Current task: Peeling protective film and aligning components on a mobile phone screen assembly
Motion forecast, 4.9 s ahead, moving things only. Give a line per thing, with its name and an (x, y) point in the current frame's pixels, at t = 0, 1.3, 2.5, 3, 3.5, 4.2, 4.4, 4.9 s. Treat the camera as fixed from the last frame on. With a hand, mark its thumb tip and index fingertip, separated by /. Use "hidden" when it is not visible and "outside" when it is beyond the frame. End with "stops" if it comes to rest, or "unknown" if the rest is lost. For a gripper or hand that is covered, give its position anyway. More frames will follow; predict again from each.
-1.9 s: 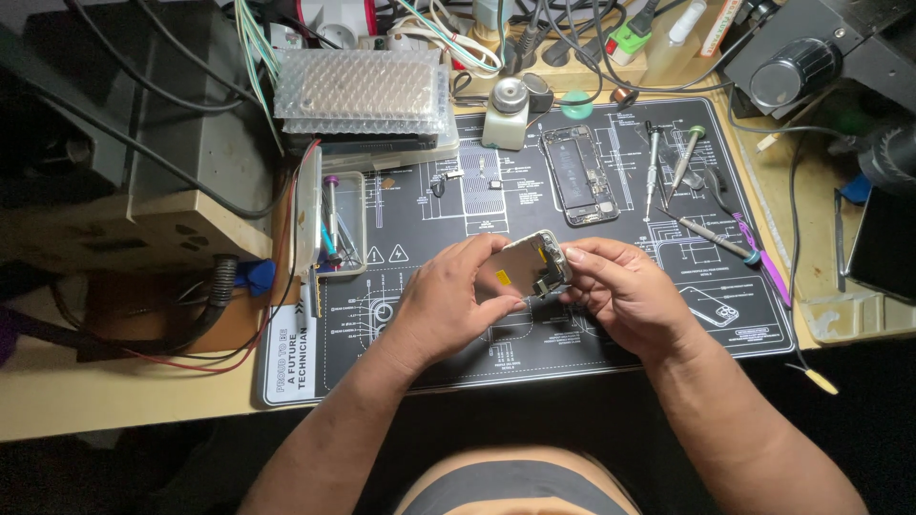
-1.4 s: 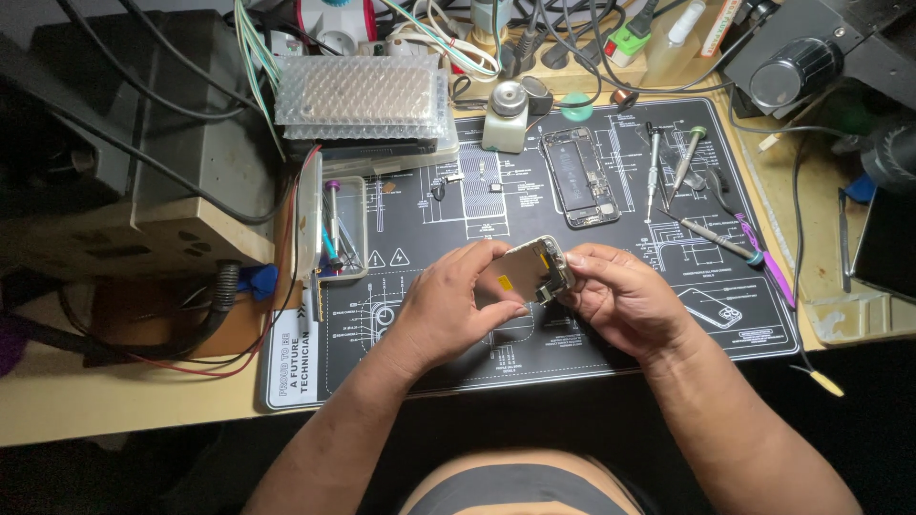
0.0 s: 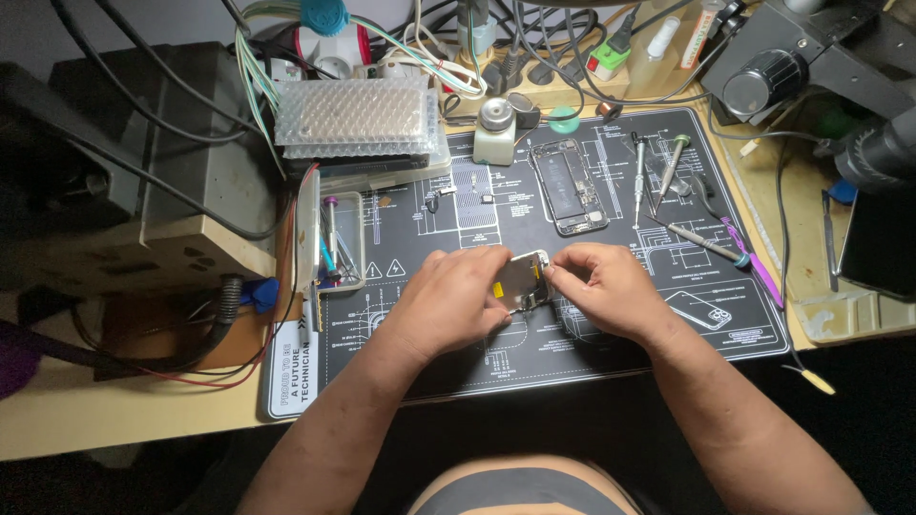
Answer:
white phone screen assembly: (510, 286) (468, 272) stops
left hand: (502, 312)/(509, 261) (487, 259)/(510, 219) (486, 257)/(510, 212) (481, 256)/(507, 209) (479, 253)/(511, 204) stops
right hand: (551, 272)/(550, 281) (514, 238)/(504, 219) (513, 227)/(510, 220) (519, 232)/(512, 223) (514, 230)/(512, 226) (516, 230)/(516, 225) (518, 231)/(518, 226) (522, 233)/(522, 228)

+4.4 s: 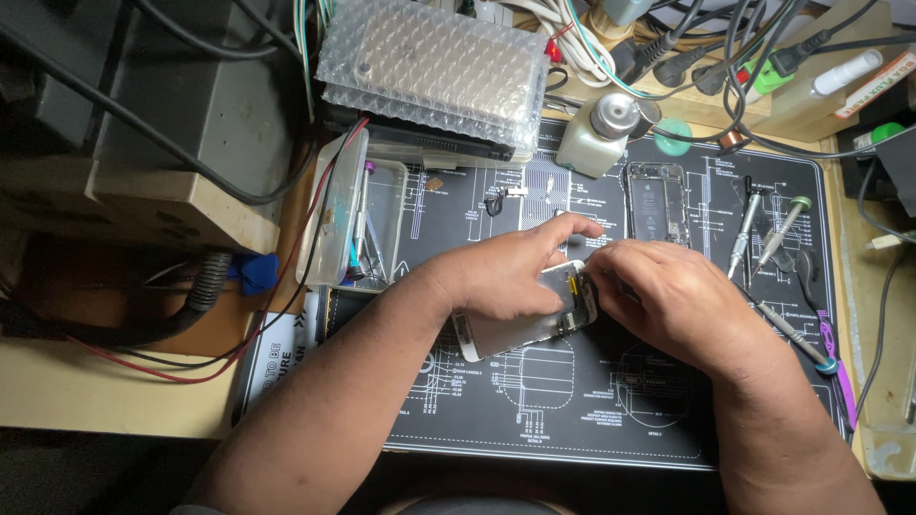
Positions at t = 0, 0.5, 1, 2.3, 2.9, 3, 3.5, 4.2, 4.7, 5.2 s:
left hand: (547, 305)/(600, 238) (547, 304)/(600, 237) (548, 306)/(600, 224) (541, 304)/(586, 249) (547, 303)/(587, 264) (549, 302)/(587, 266) (544, 305)/(583, 262) (545, 303)/(580, 272) (544, 305)/(584, 272) (547, 304)/(574, 283)
right hand: (599, 282)/(602, 277) (603, 286)/(606, 281) (594, 283)/(608, 285) (593, 303)/(578, 278) (589, 303)/(581, 285) (586, 302)/(584, 287) (601, 305)/(582, 284) (611, 296)/(584, 280) (617, 301)/(594, 275) (611, 304)/(602, 281)

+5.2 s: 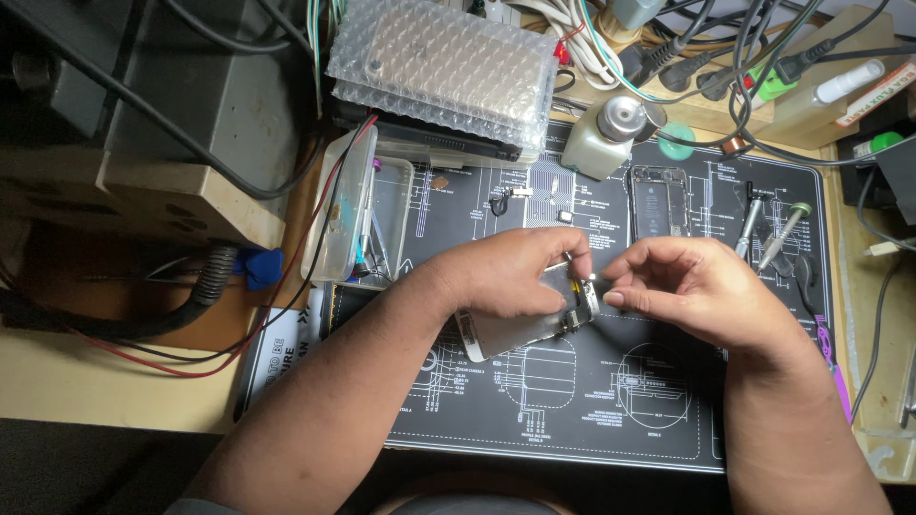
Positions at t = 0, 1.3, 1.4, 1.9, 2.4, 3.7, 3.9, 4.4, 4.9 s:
white phone screen assembly: (528, 315) (529, 314) (528, 315) (528, 312) (530, 313) (552, 295) stops
left hand: (553, 303)/(580, 282) (561, 301)/(583, 278) (562, 299)/(584, 276) (554, 301)/(576, 261) (556, 303)/(579, 259) (589, 280)/(601, 245) stops
right hand: (616, 304)/(607, 281) (593, 288)/(595, 288) (593, 285)/(595, 286) (609, 275)/(607, 273) (605, 304)/(590, 271) (630, 270)/(634, 217) stops

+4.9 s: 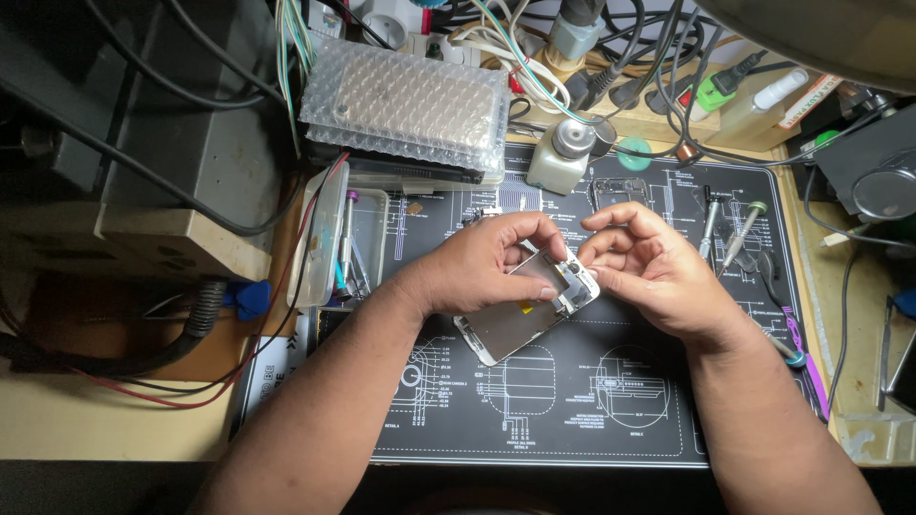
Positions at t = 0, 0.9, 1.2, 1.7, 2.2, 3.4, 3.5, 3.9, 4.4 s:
left hand: (553, 291)/(561, 255) (551, 285)/(556, 251) (552, 286)/(558, 252) (553, 287)/(561, 252) (553, 293)/(560, 259) (551, 295)/(560, 260) (552, 289)/(559, 257) (575, 275)/(556, 265) (562, 267)/(545, 270)
right hand: (592, 276)/(591, 223) (592, 262)/(582, 212) (588, 263)/(583, 213) (590, 263)/(578, 226) (588, 260)/(569, 239) (582, 272)/(573, 241) (584, 276)/(576, 234) (578, 278)/(571, 233) (579, 275)/(558, 250)

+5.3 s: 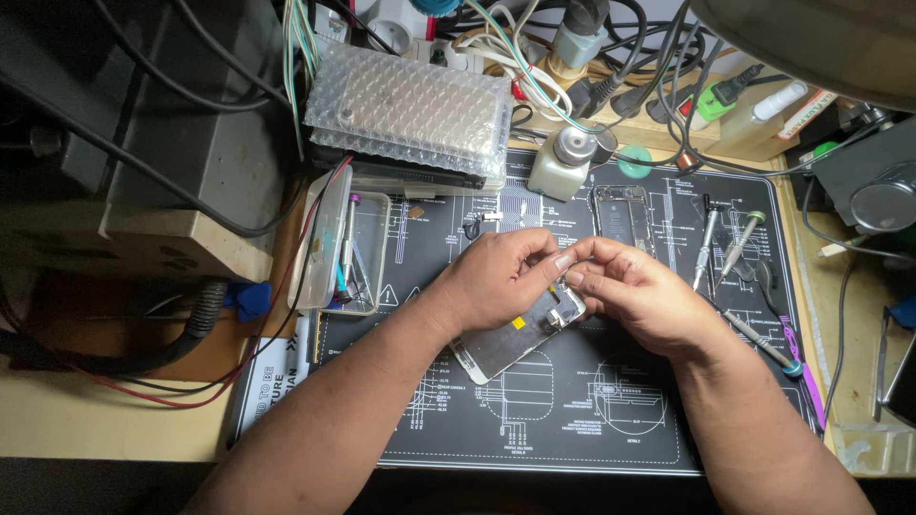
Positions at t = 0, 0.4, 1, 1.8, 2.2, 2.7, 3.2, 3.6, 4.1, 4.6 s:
left hand: (558, 260)/(550, 277) (557, 266)/(556, 269) (536, 266)/(552, 271) (531, 285)/(540, 285) (531, 283)/(543, 279) (529, 287)/(538, 285) (525, 284)/(544, 285) (525, 286)/(540, 287) (527, 290)/(542, 269) (527, 273)/(547, 253)
right hand: (572, 274)/(559, 265) (571, 274)/(560, 259) (566, 287)/(554, 256) (564, 296)/(554, 270) (556, 300)/(552, 286) (555, 294)/(554, 291) (560, 295)/(559, 293) (558, 296)/(560, 295) (556, 293)/(558, 289) (554, 291)/(545, 285)

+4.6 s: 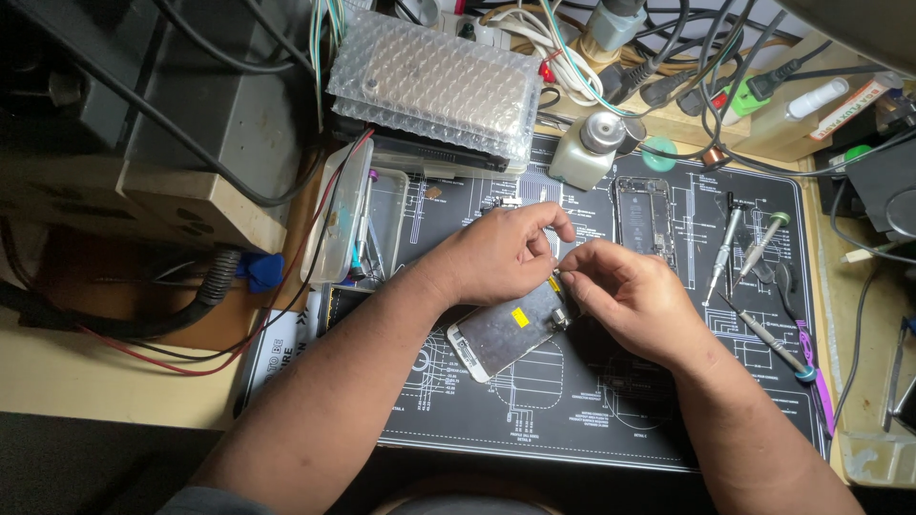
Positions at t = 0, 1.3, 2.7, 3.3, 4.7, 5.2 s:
white phone screen assembly: (515, 320) (516, 317) (516, 321) (512, 344) (533, 302) (533, 302)
left hand: (545, 261)/(566, 242) (546, 270)/(572, 236) (554, 286)/(579, 249) (541, 315)/(586, 278) (532, 261)/(542, 232) (537, 196)/(530, 201)
right hand: (571, 281)/(562, 275) (577, 279)/(568, 275) (585, 303)/(588, 270) (620, 278)/(638, 279) (648, 240)/(645, 234) (666, 233)/(662, 232)

